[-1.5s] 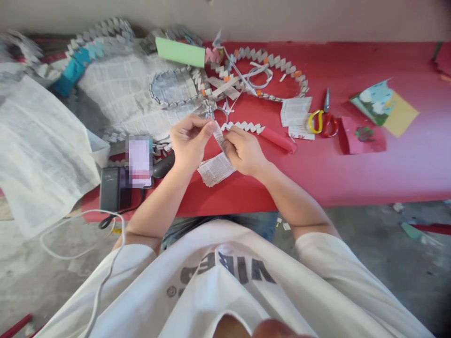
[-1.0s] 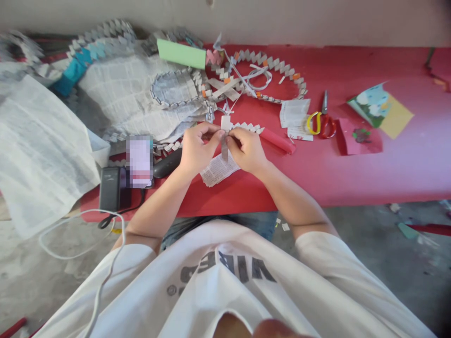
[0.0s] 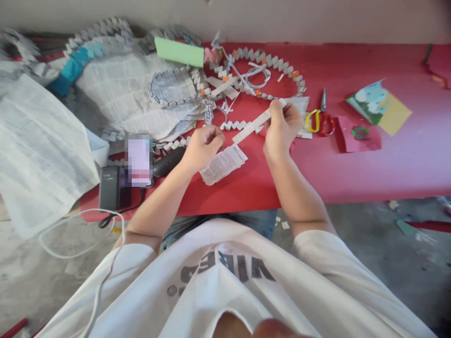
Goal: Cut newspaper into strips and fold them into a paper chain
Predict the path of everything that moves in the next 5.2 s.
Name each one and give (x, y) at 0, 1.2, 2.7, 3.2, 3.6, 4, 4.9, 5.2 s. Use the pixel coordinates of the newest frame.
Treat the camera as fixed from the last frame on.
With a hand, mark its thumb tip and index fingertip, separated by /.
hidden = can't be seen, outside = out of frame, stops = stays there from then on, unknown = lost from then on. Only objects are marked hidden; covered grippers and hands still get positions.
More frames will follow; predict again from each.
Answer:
folded newspaper strip: (258, 122) (239, 123) (231, 133) (229, 137) (230, 133) (229, 139) (235, 145) (232, 139)
left hand: (225, 140)/(224, 144) (223, 131)/(222, 130) (231, 140)/(222, 143) (224, 140)/(216, 140) (220, 131)/(214, 133) (221, 134)/(216, 140) (236, 150)/(232, 161) (230, 142)/(230, 154)
right hand: (279, 93)/(275, 115) (242, 117)/(250, 123) (233, 130)/(242, 130) (236, 135)/(242, 133) (242, 128)/(247, 128) (247, 130)/(250, 133) (236, 141)/(237, 144) (231, 132)/(237, 135)

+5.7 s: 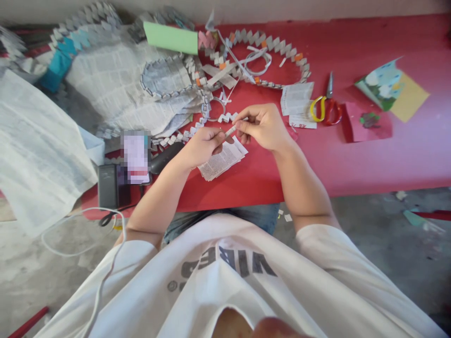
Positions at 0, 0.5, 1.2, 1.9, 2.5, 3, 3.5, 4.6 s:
folded newspaper strip: (230, 131) (229, 125) (234, 129) (230, 131) (230, 133) (232, 132) (233, 130) (243, 110)
left hand: (227, 133)/(230, 145) (219, 129)/(225, 138) (228, 137)/(229, 146) (223, 135)/(226, 143) (225, 138)/(224, 146) (232, 138)/(230, 148) (227, 138)/(228, 146) (229, 129)/(229, 137)
right hand: (231, 124)/(236, 125) (245, 108)/(246, 112) (236, 122)/(240, 122) (228, 123)/(233, 130) (228, 128)/(233, 131) (230, 129)/(232, 125) (235, 116)/(243, 118) (225, 118)/(228, 128)

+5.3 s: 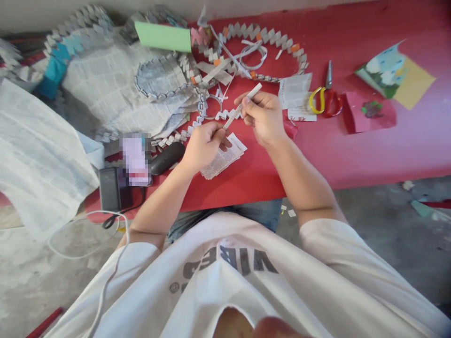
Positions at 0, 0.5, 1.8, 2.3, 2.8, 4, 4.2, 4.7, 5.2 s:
folded newspaper strip: (241, 107) (239, 109) (253, 100) (228, 116) hidden (228, 109) (251, 89) (228, 109) (226, 105)
zigzag paper chain with red end: (236, 115) (236, 115) (236, 115) (259, 113) hidden (237, 113) (233, 116) (216, 96) (220, 118)
left hand: (225, 130)/(227, 135) (227, 130)/(225, 138) (226, 138)/(226, 141) (206, 128)/(211, 121) (209, 129)/(213, 123) (224, 130)/(224, 122) (216, 117)/(211, 113) (186, 111)/(180, 110) (204, 117)/(200, 113)
right hand: (243, 92)/(241, 110) (243, 93)/(240, 109) (252, 80)/(256, 99) (230, 122)/(227, 124) unknown

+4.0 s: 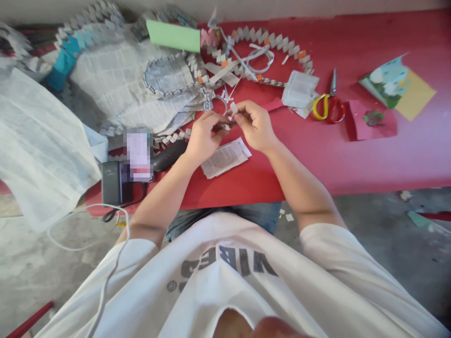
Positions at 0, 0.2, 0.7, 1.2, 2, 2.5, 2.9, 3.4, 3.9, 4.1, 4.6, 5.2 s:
folded newspaper strip: (235, 110) (259, 91) (235, 110) (233, 105) (228, 130) (207, 131) (198, 150) (222, 155) (222, 140) (221, 136) (222, 130) (225, 129)
zigzag paper chain with red end: (243, 114) (240, 116) (225, 96) (225, 118) (236, 111) stops
left hand: (229, 130)/(229, 123) (222, 117)/(217, 113) (194, 109)/(187, 107) (210, 117)/(206, 112) (222, 113)/(217, 127) (207, 109)/(201, 120) (193, 145)/(179, 141) (205, 147)/(199, 145) (217, 137)/(211, 134) (217, 132)/(212, 129) (218, 131)/(217, 127) (223, 135)/(219, 133)
right hand: (236, 114)/(231, 116) (259, 105)/(249, 103) (240, 118)/(233, 109) (238, 111)/(236, 116) (230, 130)/(224, 122) (220, 151)/(203, 151) (225, 174)/(210, 174) (241, 160)/(227, 162) (226, 146)/(225, 152) (224, 142)/(225, 143) (225, 134)/(232, 132) (227, 133)/(232, 133)

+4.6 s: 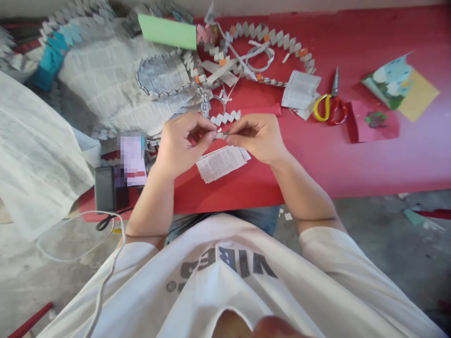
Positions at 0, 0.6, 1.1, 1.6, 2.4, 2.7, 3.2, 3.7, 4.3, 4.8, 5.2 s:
left hand: (216, 136)/(214, 132) (221, 141)/(217, 139) (221, 139)/(214, 139) (223, 144)/(214, 140) (221, 141)/(218, 141) (220, 137)/(218, 138) (220, 136)/(221, 135) (226, 133)/(220, 136) (221, 124)/(218, 124) (226, 133)/(221, 127) (227, 137)/(224, 132)
right hand: (223, 140)/(230, 137) (225, 139)/(230, 139) (227, 139)/(231, 140) (229, 140)/(229, 136) (229, 138)/(231, 140) (227, 137)/(236, 141) (228, 135)/(227, 136) (229, 133)/(233, 137) (225, 142)/(219, 128) (230, 137)/(223, 129) (232, 134)/(223, 128)

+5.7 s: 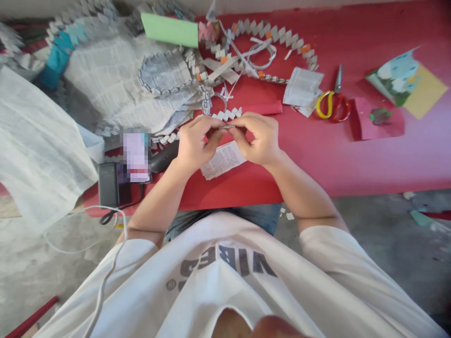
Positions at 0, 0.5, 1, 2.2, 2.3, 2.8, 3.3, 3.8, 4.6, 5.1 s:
folded newspaper strip: (225, 127) (226, 140) (243, 105) (253, 104) (254, 104) (253, 107) (263, 90) (238, 120) (227, 132) (227, 132)
zigzag paper chain with red end: (237, 113) (237, 113) (237, 113) (243, 108) (243, 108) (245, 113) (246, 99) (202, 84) (199, 85) (191, 79)
left hand: (225, 131)/(224, 132) (226, 140)/(223, 146) (207, 124)/(206, 115) (206, 122)/(206, 110) (205, 123)/(207, 109) (211, 137)/(216, 131) (218, 143)/(225, 141) (211, 122)/(211, 118) (216, 124)/(215, 124) (214, 131)/(217, 123)
right hand: (231, 132)/(227, 130) (225, 141)/(240, 151) (250, 99)/(244, 115) (254, 93)/(260, 112) (252, 94)/(261, 113) (251, 100)/(261, 116) (270, 93)/(259, 102) (238, 120)/(248, 133) (223, 148)/(225, 132) (226, 151)/(223, 124)

